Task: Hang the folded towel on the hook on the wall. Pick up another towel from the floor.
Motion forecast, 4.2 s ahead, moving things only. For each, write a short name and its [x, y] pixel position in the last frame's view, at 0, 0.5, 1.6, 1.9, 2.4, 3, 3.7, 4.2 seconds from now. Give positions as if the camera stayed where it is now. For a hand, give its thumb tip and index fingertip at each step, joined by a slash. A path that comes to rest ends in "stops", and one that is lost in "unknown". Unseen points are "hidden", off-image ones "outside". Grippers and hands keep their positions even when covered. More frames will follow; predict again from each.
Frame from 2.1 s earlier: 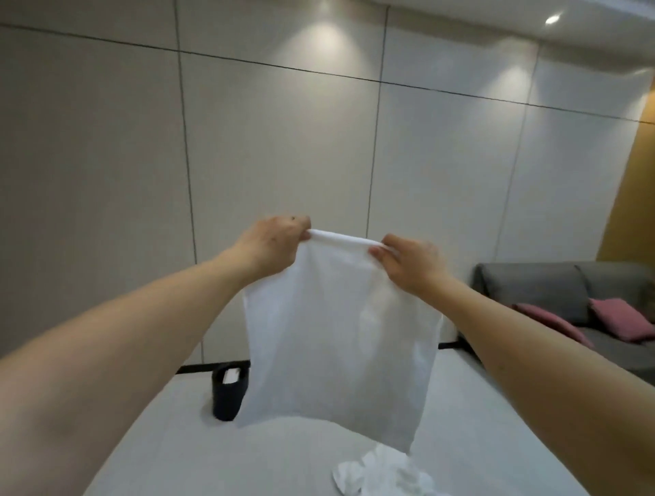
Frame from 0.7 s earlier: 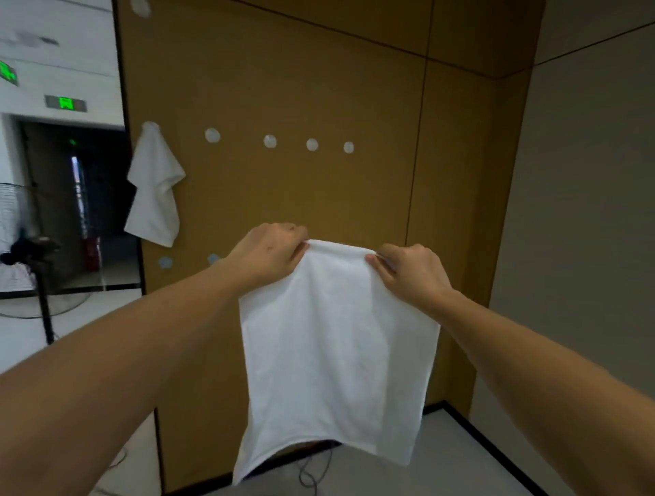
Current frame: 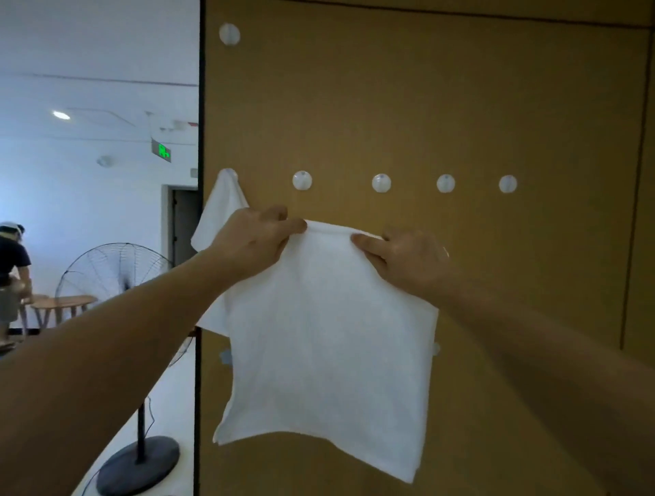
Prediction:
white towel: [327, 343] [303, 255] [291, 280] [300, 283] [312, 294] [312, 294] hidden hidden
left hand: [285, 232]/[298, 225] [270, 169]/[282, 159] [289, 208]/[293, 201] [296, 221]/[298, 213] [287, 232]/[294, 219] [595, 399]/[624, 372] unknown
right hand: [370, 251]/[358, 238] [314, 172]/[313, 168] [306, 213]/[307, 214] [308, 213]/[305, 223] [309, 253]/[326, 244] outside unknown

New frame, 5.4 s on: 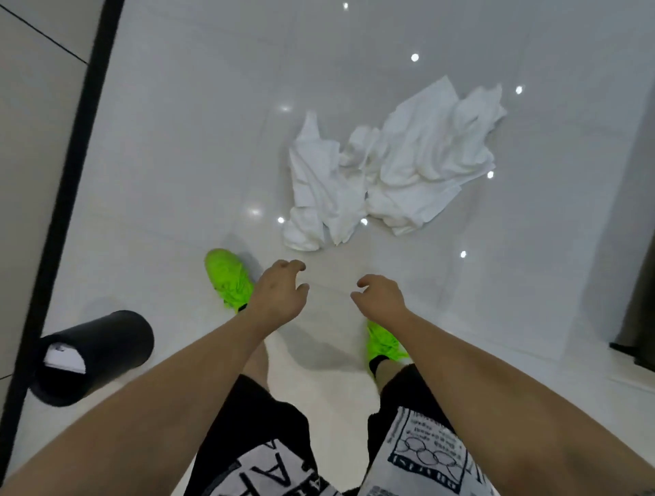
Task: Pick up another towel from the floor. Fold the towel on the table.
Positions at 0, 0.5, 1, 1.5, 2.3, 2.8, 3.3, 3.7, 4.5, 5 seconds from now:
white towel: [305, 227] [305, 227] [305, 227] [305, 218] hidden hidden hidden hidden outside outside
left hand: [304, 284]/[301, 267] [288, 247]/[287, 243] [293, 241]/[293, 238] [293, 178]/[300, 168] unknown
right hand: [352, 293]/[356, 283] [319, 242]/[324, 241] [316, 239]/[317, 242] [329, 180]/[329, 184] unknown

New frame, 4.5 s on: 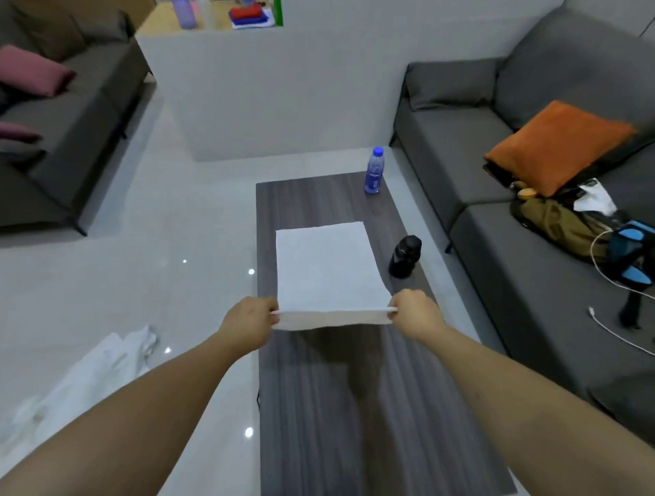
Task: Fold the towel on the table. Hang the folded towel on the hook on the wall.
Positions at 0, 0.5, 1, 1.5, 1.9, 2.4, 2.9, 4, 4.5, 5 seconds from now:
white towel: [327, 276] [331, 437] [337, 459] [338, 371] [337, 362] [332, 372] [330, 385] outside hidden hidden
left hand: [272, 311]/[272, 316] outside [261, 470]/[260, 469] [286, 315]/[284, 314] [293, 374]/[287, 366] [298, 455]/[304, 438] [295, 454]/[298, 450] unknown
right hand: [401, 316]/[394, 320] outside [420, 479]/[421, 487] [395, 319]/[391, 316] [389, 383]/[388, 375] [359, 458]/[352, 439] [364, 459]/[356, 447] outside unknown

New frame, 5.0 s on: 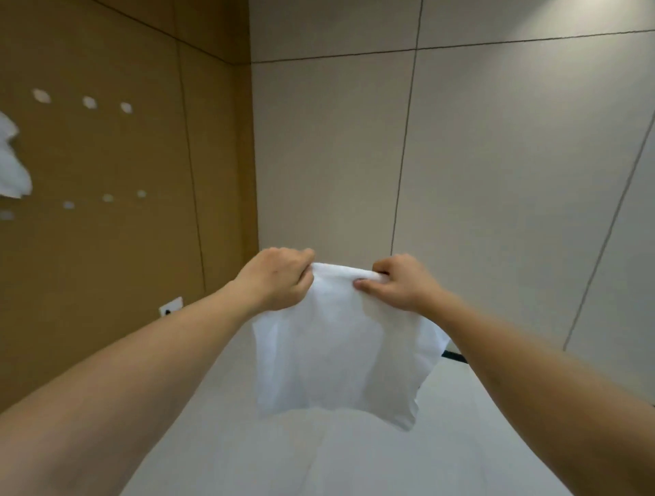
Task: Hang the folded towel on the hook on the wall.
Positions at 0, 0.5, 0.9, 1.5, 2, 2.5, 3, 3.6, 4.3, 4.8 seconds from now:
white towel: [343, 348] [215, 286] [191, 234] [151, 199] [134, 173] [114, 162] [68, 143] [63, 141] [67, 151] [66, 142]
left hand: [310, 266]/[298, 271] [188, 231]/[167, 236] [166, 200]/[145, 203] [126, 158]/[110, 160] [102, 130]/[102, 128] [78, 125]/[83, 120] [32, 93]/[37, 89] [36, 98]/[35, 97] [49, 140]/[51, 145] [66, 146]/[63, 142]
right hand: [358, 280]/[390, 288] [213, 228]/[234, 238] [186, 197]/[198, 205] [145, 157]/[154, 164] [128, 138]/[127, 137] [101, 129]/[98, 124] [58, 98]/[51, 97] [49, 99]/[46, 102] [67, 139]/[60, 137] [93, 157]/[92, 151]

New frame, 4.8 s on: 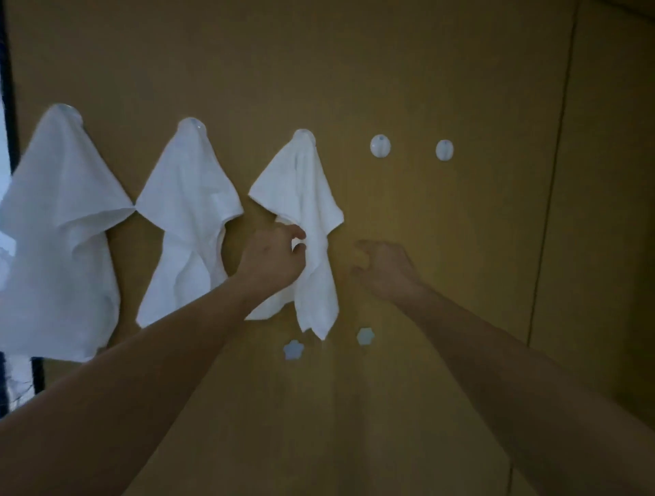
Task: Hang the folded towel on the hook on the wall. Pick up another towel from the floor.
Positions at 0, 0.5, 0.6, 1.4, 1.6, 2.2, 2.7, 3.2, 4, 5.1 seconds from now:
left hand: [301, 243]/[303, 232] [638, 435]/[645, 398] outside unknown
right hand: [353, 268]/[357, 250] outside outside unknown

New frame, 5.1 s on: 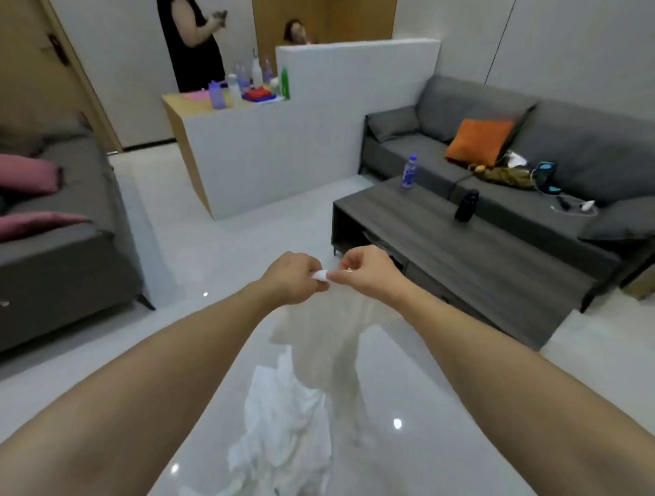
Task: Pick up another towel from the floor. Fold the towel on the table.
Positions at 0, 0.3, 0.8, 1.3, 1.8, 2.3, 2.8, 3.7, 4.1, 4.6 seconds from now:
white towel: [330, 353] [414, 278] [475, 218] [468, 112] [516, 130] [531, 221] [575, 262] [498, 274] [492, 280] [502, 279]
left hand: [329, 281]/[316, 285] [412, 200]/[398, 194] [469, 137]/[456, 133] [461, 38]/[452, 41] [509, 124]/[501, 127] [545, 251]/[545, 251] [575, 282]/[567, 281] [492, 283]/[481, 284] [500, 308]/[492, 314] [519, 319]/[524, 323]
right hand: [329, 276]/[343, 279] [442, 208]/[457, 207] [512, 146]/[536, 145] [502, 48]/[504, 56] [537, 114]/[544, 116] [581, 231]/[574, 232] [599, 246]/[611, 248] [517, 260]/[510, 260] [535, 278]/[533, 270] [555, 295]/[558, 294]

